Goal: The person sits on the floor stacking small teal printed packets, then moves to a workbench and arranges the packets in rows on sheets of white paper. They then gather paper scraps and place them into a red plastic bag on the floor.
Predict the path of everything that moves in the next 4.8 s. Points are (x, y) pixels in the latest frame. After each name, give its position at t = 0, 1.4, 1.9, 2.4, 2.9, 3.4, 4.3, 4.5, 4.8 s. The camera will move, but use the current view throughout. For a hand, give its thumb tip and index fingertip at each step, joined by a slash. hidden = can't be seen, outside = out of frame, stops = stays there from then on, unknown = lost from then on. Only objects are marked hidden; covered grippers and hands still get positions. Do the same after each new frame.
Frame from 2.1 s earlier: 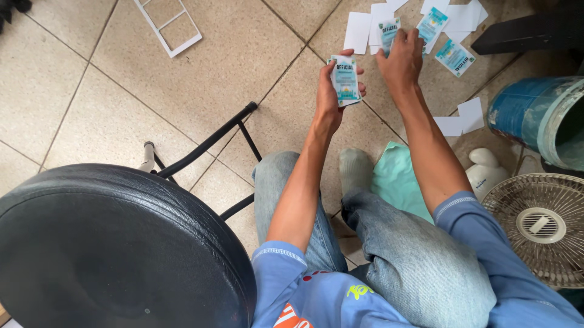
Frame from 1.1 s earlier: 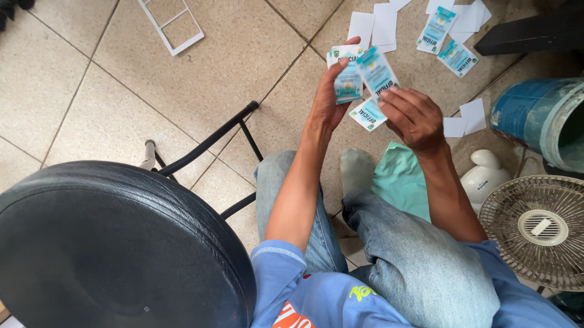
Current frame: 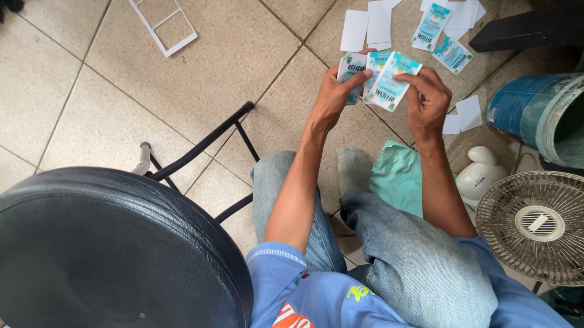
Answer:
stack of teal printed cards: (352, 77) (360, 124) (361, 97) (367, 99) (375, 101) (377, 100) (377, 105) (365, 95) (364, 93)
white-backed teal card: (452, 124) (452, 124) (442, 124) (430, 115) (380, 101) hidden hidden hidden hidden
white-backed teal card: (469, 112) (469, 112) (469, 112) (469, 112) (469, 112) (470, 104) (380, 103) hidden hidden
left hand: (370, 75)/(372, 55) (360, 94)/(370, 103) (361, 72)/(376, 75) (369, 77)/(383, 78) (381, 101)/(390, 77) (385, 87)/(395, 78) (380, 78)/(401, 84) (363, 70)/(380, 73) (355, 64)/(381, 68)
right hand: (412, 84)/(398, 71) (351, 152)/(364, 81) (435, 134)/(445, 112) (441, 123)/(445, 119) (438, 113)/(446, 100) (461, 112)/(482, 97) (391, 91)/(406, 70) (444, 63)/(457, 40) (442, 62)/(455, 38)

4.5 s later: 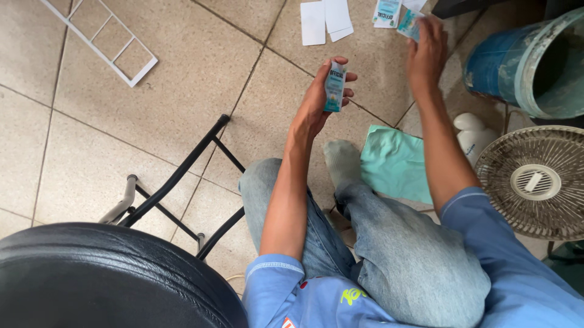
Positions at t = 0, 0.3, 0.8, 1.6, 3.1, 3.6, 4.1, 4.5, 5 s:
stack of teal printed cards: (335, 87) (333, 84) (339, 100) (316, 78) (330, 84) (321, 81) (305, 73) (305, 76) (299, 76)
teal printed card: (412, 25) (409, 28) (340, 96) hidden hidden hidden hidden hidden hidden
teal card with white card beneath: (387, 13) (387, 13) (387, 13) (403, 18) (351, 71) hidden hidden hidden hidden
white-backed teal card: hidden hidden hidden outside outside outside outside (305, 76) hidden
left hand: (326, 62)/(346, 61) (318, 58)/(345, 57) (323, 66)/(353, 82) (297, 56)/(317, 51) (338, 73)/(342, 65) (320, 69)/(324, 54) (291, 59)/(304, 41) (301, 66)/(304, 49) (295, 67)/(298, 49)
right hand: (409, 38)/(416, 12) (408, 37)/(415, 10) (335, 94)/(331, 76) (392, 30)/(401, 13) (358, 65)/(354, 47) unknown

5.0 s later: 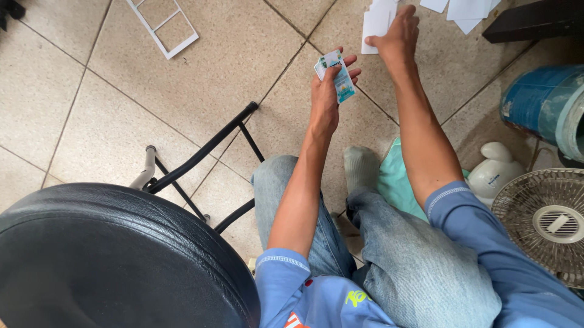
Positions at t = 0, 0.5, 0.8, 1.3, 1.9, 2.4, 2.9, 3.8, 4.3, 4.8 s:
stack of teal printed cards: (337, 77) (337, 77) (336, 76) (337, 75) (359, 84) (345, 84) (333, 75) (346, 81) stops
bunch of white-backed cards: (377, 28) (370, 25) (370, 23) (355, 55) (366, 81) hidden hidden hidden hidden hidden
white-backed teal card: (434, 5) (434, 5) (434, 5) (434, 5) (434, 5) (413, 9) (390, 14) (348, 79) hidden hidden
left hand: (336, 67)/(341, 49) (337, 67)/(342, 49) (335, 66)/(340, 49) (347, 64)/(354, 59) (359, 69)/(369, 67) (337, 61)/(351, 55) (324, 56)/(331, 42) (345, 64)/(352, 48) (348, 65)/(354, 51) (342, 63)/(349, 47)
right hand: (361, 35)/(401, 1) (362, 34)/(392, 3) (362, 33)/(387, 6) (355, 92)/(356, 66) (372, 64)/(374, 48) unknown

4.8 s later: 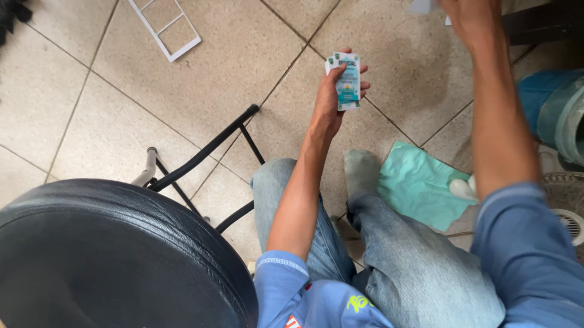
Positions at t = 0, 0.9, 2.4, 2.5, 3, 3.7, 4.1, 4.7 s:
stack of teal printed cards: (346, 81) (344, 82) (346, 90) (346, 90) (355, 89) (352, 87) (348, 87) (355, 90)
few white-backed teal cards: (422, 6) (360, 76) hidden hidden hidden hidden hidden hidden
bunch of white-backed cards: (474, 12) (474, 12) (463, 22) (461, 25) (388, 64) (376, 67) (371, 65) (381, 71)
left hand: (342, 66)/(349, 51) (347, 68)/(354, 54) (339, 66)/(346, 68) (339, 67)/(346, 68) (375, 78)/(369, 55) (372, 82)/(362, 54) (367, 82)/(358, 51) (376, 88)/(368, 56)
right hand: (440, 9)/(441, 4) (370, 106)/(364, 91) (465, 12)/(481, 0) (455, 24)/(466, 13) (392, 73)/(394, 67) (414, 51)/(408, 49) (396, 142)/(386, 143) (412, 153)/(403, 157)

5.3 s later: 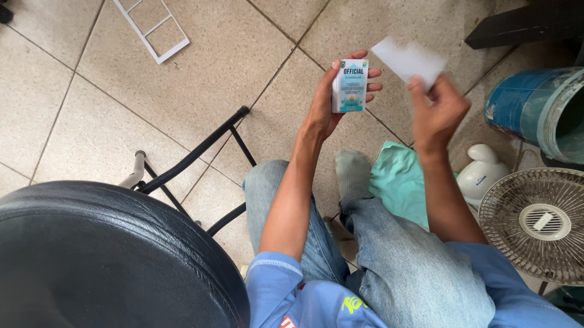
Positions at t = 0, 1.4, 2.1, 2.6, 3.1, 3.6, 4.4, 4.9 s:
stack of teal printed cards: (350, 86) (351, 80) (367, 102) (459, 164) hidden hidden hidden hidden
bunch of white-backed cards: (409, 60) (372, 82) hidden hidden hidden hidden hidden hidden
left hand: (336, 63)/(363, 54) (356, 72)/(366, 56) (361, 55)/(395, 58) (420, 106)/(465, 109) unknown
right hand: (412, 79)/(415, 71) (388, 91)/(396, 72) (359, 131)/(359, 57) (493, 259)/(508, 54) unknown

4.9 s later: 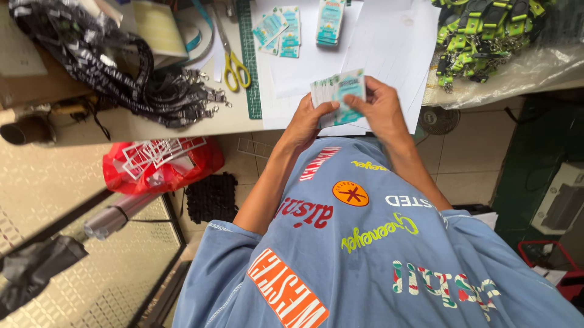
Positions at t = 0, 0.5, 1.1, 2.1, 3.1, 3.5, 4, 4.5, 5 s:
stack of teal printed cards: (328, 100) (308, 104) (299, 106) (296, 111) (304, 110) (285, 104) (296, 108) (303, 110) (302, 111)
small batch of teal printed cards: (350, 95) (347, 96) (340, 91) (333, 104) (339, 106) (337, 119) (331, 114) (339, 104) (338, 105)
left hand: (336, 105)/(340, 94) (321, 113)/(318, 91) (304, 112)/(308, 100) (306, 114)/(308, 105) (310, 113)/(312, 102) (302, 103)/(299, 93) (299, 104)/(307, 101) (308, 113)/(311, 105) (301, 115)/(307, 110)
right hand: (345, 97)/(348, 82) (341, 96)/(338, 88) (335, 93)/(332, 84) (332, 103)/(326, 95) (335, 105)/(330, 97) (333, 120)/(329, 114) (328, 117)/(327, 100) (332, 104)/(329, 96) (335, 103)/(330, 97)

